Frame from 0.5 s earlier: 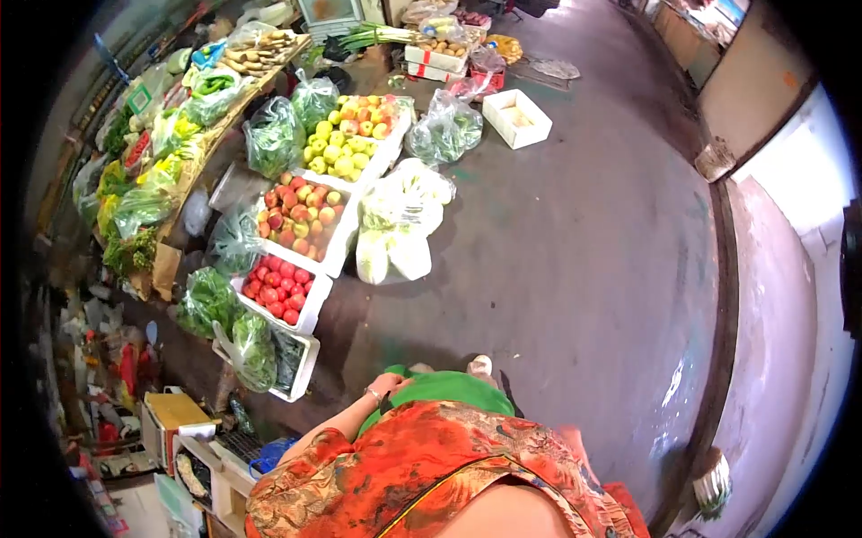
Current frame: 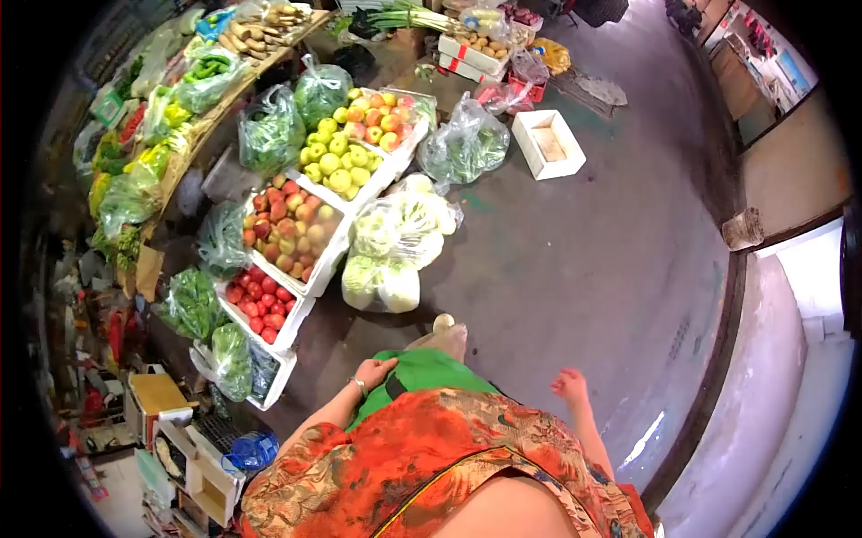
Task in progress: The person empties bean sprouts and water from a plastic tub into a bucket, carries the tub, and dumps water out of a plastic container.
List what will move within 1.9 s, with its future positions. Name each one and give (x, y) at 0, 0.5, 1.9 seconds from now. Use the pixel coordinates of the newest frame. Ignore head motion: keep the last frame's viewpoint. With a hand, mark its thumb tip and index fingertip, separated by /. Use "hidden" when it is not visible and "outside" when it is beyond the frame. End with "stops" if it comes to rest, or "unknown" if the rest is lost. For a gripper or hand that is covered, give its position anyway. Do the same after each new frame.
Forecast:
left hand: (395, 361)/(386, 378) (452, 250)/(444, 267) (482, 96)/(482, 103)
right hand: (562, 375)/(562, 370) (582, 336)/(577, 337) (576, 92)/(575, 97)

